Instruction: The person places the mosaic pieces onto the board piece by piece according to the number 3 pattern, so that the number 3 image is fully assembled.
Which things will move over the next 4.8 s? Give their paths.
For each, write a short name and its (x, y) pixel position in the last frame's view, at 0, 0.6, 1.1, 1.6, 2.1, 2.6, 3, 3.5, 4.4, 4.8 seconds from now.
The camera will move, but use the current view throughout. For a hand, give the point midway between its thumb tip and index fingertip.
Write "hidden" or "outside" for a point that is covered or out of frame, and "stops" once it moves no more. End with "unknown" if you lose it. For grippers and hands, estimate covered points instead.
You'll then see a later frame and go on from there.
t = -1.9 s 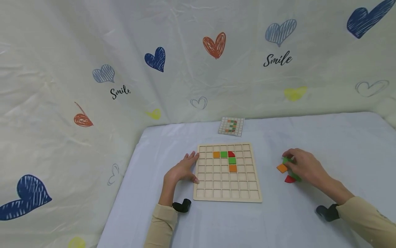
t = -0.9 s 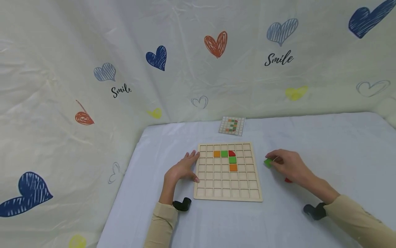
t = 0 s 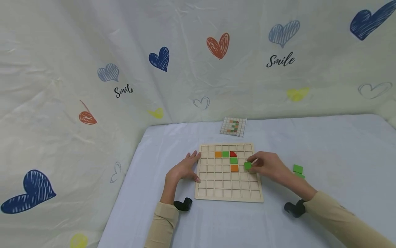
green square tile: (247, 166) (234, 167) (228, 167) stops
right hand: (254, 167) (240, 168) (232, 168) (232, 169) (233, 169) (246, 170) (261, 172) (280, 172) (297, 173) (299, 176)

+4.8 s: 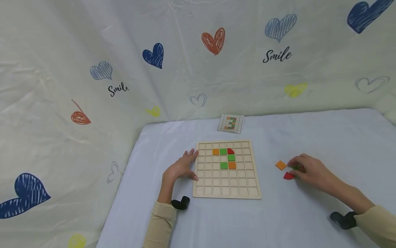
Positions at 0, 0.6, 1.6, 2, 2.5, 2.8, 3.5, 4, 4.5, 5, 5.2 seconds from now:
green square tile: (297, 172) (298, 171) (278, 167) (266, 166) (251, 167) (244, 169) (234, 173) stops
right hand: (296, 172) (303, 173) (285, 169) (273, 168) (257, 170) (251, 171) (240, 174) (239, 175) (247, 172) (263, 170) (270, 170)

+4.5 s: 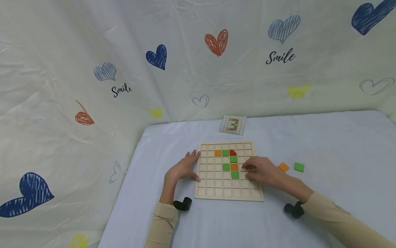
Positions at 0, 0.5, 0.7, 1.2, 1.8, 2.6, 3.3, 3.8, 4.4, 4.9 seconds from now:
red quarter-circle tile: (289, 180) (289, 180) (289, 180) (289, 180) (289, 180) (289, 179) (281, 177) (266, 177) (246, 180) (238, 180)
right hand: (249, 174) (265, 172) (273, 171) (283, 172) (288, 173) (293, 182) (285, 180) (270, 178) (251, 180) (243, 180)

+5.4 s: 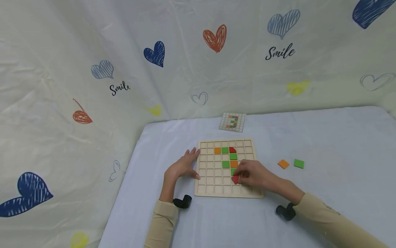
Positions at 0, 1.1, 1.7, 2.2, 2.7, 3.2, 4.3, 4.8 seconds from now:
green square tile: (299, 164) (299, 164) (299, 164) (299, 164) (299, 164) (299, 162) (270, 167) (256, 172)
right hand: (241, 180) (241, 181) (256, 175) (278, 169) (299, 164) (303, 165) (278, 168) (264, 173)

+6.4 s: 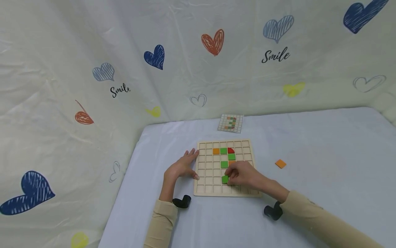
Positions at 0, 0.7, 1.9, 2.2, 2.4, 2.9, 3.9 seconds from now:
orange square tile: (280, 164) (280, 164) (281, 162) (280, 162) (277, 163) (266, 163) (237, 170)
right hand: (232, 181) (252, 171) (285, 164) (284, 164) (282, 164) (274, 165) (245, 171)

